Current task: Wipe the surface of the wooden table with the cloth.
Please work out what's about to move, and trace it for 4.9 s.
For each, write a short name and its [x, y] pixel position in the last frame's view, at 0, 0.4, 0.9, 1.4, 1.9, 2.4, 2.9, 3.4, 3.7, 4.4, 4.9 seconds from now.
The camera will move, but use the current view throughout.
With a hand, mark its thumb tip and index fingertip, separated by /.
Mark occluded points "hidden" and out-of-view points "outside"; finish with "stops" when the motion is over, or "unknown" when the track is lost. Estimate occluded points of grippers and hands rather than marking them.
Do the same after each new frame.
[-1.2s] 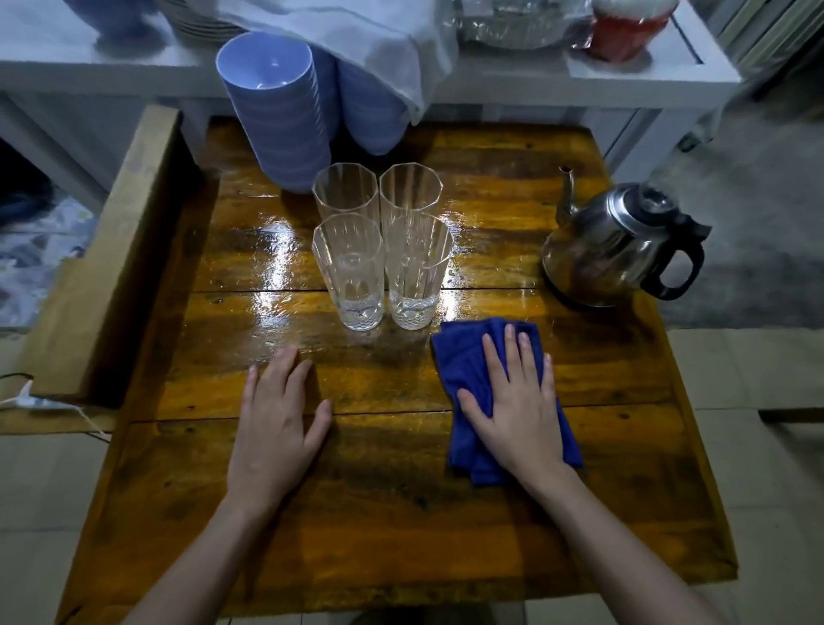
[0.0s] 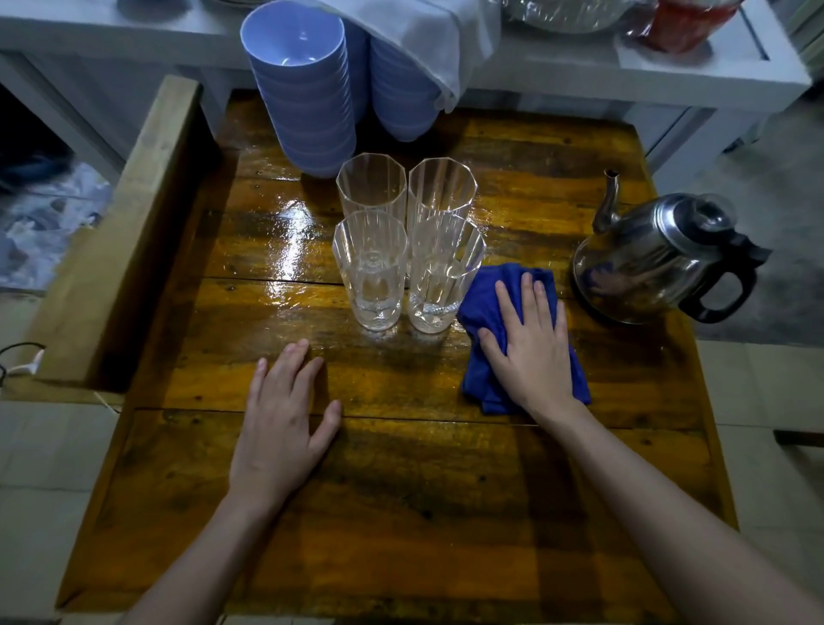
blue cloth: [519, 339] [485, 459] [371, 486] [286, 392] [273, 294] [267, 370] [374, 518] [452, 473] [342, 492] [541, 432] [407, 527]
left hand: [336, 400]/[319, 360] [335, 401]/[315, 360] [224, 415]/[214, 376] [199, 404]/[190, 362] [204, 402]/[188, 359] [198, 402]/[187, 366] [236, 406]/[200, 357] [269, 496]/[258, 442] [268, 501]/[265, 448] stops
right hand: [487, 330]/[507, 287] [444, 442]/[478, 387] [328, 490]/[340, 416] [240, 391]/[249, 329] [233, 294]/[240, 246] [224, 377]/[235, 321] [338, 530]/[341, 457] [403, 457]/[436, 398] [293, 489]/[325, 416] [494, 414]/[533, 367] [375, 539]/[386, 465]

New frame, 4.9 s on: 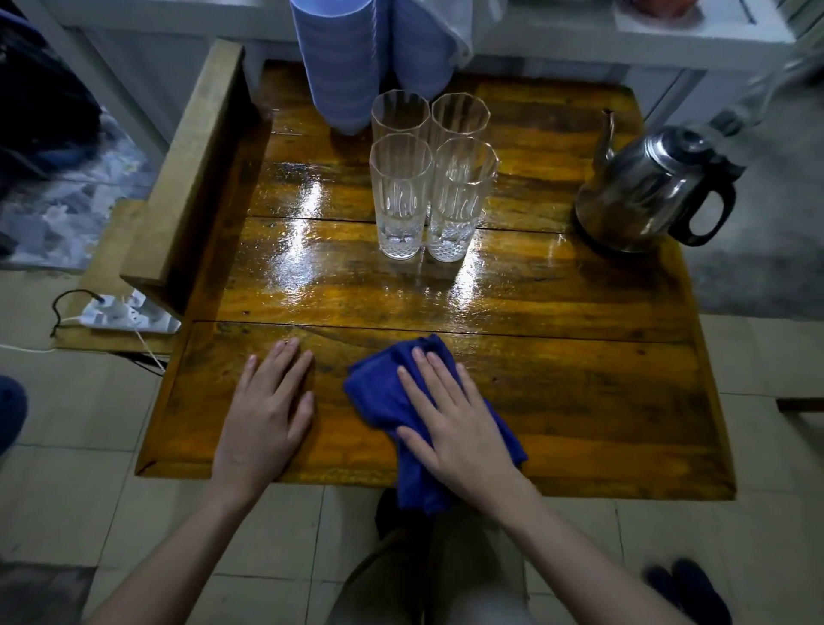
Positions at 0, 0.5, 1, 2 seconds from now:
blue cloth: [429, 416] [576, 338] [439, 433] [473, 408]
left hand: [309, 392]/[304, 352] [308, 391]/[305, 351] [309, 391]/[307, 358] [366, 381]/[368, 340]
right hand: [401, 425]/[409, 367] [535, 322]/[574, 293] [409, 445]/[419, 383] [444, 409]/[459, 354]

